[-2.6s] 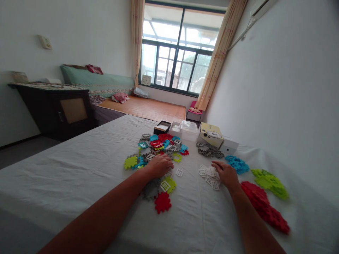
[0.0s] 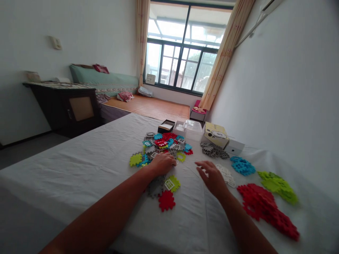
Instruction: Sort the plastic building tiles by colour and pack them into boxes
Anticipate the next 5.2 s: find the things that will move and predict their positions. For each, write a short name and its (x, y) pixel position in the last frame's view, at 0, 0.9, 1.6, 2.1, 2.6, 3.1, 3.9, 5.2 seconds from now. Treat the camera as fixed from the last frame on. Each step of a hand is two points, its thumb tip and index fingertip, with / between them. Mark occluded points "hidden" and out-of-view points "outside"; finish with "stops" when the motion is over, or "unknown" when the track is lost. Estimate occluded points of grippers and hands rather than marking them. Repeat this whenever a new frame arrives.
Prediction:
white window tile: (169, 184) (210, 168) hidden hidden hidden hidden hidden hidden
lime green solid tile: (174, 183) (174, 183) (180, 172) (272, 180) hidden hidden hidden hidden
red solid tile: (166, 201) (166, 201) (166, 201) (166, 201) (166, 201) (166, 201) (166, 201) (198, 164)
left hand: (172, 165)/(175, 167) (171, 165)/(175, 167) (171, 164)/(175, 167) (174, 160)/(179, 162) (166, 153)/(170, 151) (150, 168)/(149, 157) (153, 152)/(154, 146) (153, 144)/(153, 143)
right hand: (200, 170)/(196, 164) (212, 165)/(209, 162) (185, 176)/(182, 173) (280, 176)/(280, 176) (211, 188)/(203, 177) (176, 176)/(171, 168) (185, 168)/(182, 166) (184, 166)/(181, 162)

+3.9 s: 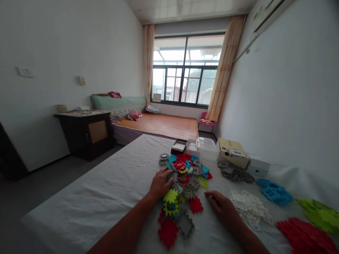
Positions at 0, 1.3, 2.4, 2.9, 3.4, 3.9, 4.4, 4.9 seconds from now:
red solid tile: (195, 205) (203, 198) (298, 220) hidden hidden hidden hidden hidden
red ring tile: (185, 179) (185, 179) (185, 179) (185, 179) (185, 181) (212, 192) hidden hidden
left hand: (171, 178)/(172, 170) (171, 170)/(170, 167) (167, 169)/(168, 168) stops
right hand: (209, 198)/(205, 195) (208, 196)/(204, 191) (302, 217)/(295, 210) (231, 213)/(224, 202) (185, 184)/(185, 172) (218, 200)/(216, 191) unknown

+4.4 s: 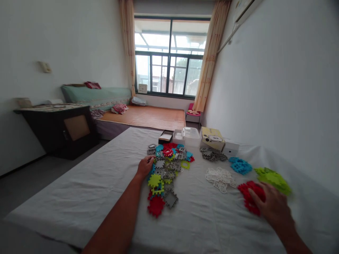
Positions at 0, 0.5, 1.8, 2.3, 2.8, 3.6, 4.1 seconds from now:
red solid tile: (156, 205) (152, 204) (246, 189) hidden hidden hidden hidden
grey frame tile: hidden hidden (175, 166) (175, 166) (175, 166) (175, 166) (181, 159)

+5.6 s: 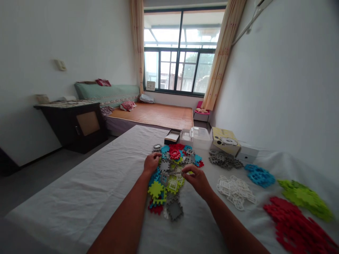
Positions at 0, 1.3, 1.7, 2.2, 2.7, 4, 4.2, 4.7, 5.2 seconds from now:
lime green ring tile: (193, 170) (193, 170) (193, 170) (193, 170) (193, 170) (193, 170) (192, 169) (206, 167) (312, 197)
right hand: (183, 176)/(182, 173) (169, 186)/(165, 173) (168, 187)/(165, 179) (199, 164)/(200, 166) (193, 179)/(190, 175) (202, 166)/(201, 162) (194, 175)/(192, 172) (215, 164)/(213, 165) (324, 188)/(324, 183)

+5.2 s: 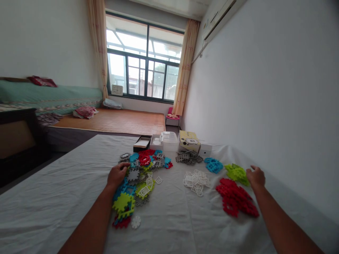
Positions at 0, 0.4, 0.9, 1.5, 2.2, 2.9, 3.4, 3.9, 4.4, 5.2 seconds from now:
white arched frame tile: (158, 180) (158, 180) (158, 180) (158, 180) (180, 171) hidden hidden hidden hidden hidden
white lattice tile: hidden hidden hidden (150, 181) (150, 181) (150, 181) (157, 181) (186, 175) hidden hidden
right hand: (245, 165)/(245, 162) (159, 181)/(156, 177) (157, 178)/(157, 177) (170, 178)/(168, 175) (181, 170)/(179, 172) (165, 176)/(161, 173) (157, 184)/(158, 183) (186, 171)/(185, 172) (157, 181)/(153, 180) (155, 191)/(152, 184)

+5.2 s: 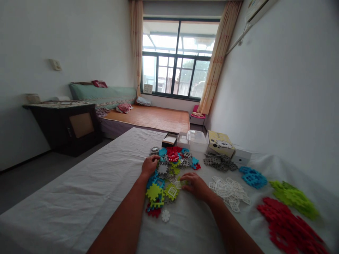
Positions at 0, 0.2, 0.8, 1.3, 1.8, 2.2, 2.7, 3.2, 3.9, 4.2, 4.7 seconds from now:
lime green square tile: (183, 183) (184, 181) (184, 181) (183, 187) (186, 187) (191, 188) (191, 188) (189, 188) (188, 187) (188, 186) (190, 178)
right hand: (183, 188)/(180, 181) (185, 186)/(182, 178) (181, 185)/(179, 177) (180, 192)/(175, 186) (183, 193)/(177, 186) (186, 181)/(184, 180) (203, 176)/(202, 176) (190, 192)/(188, 185) (190, 193)/(188, 185) (190, 191)/(188, 186) (194, 174)/(191, 174)

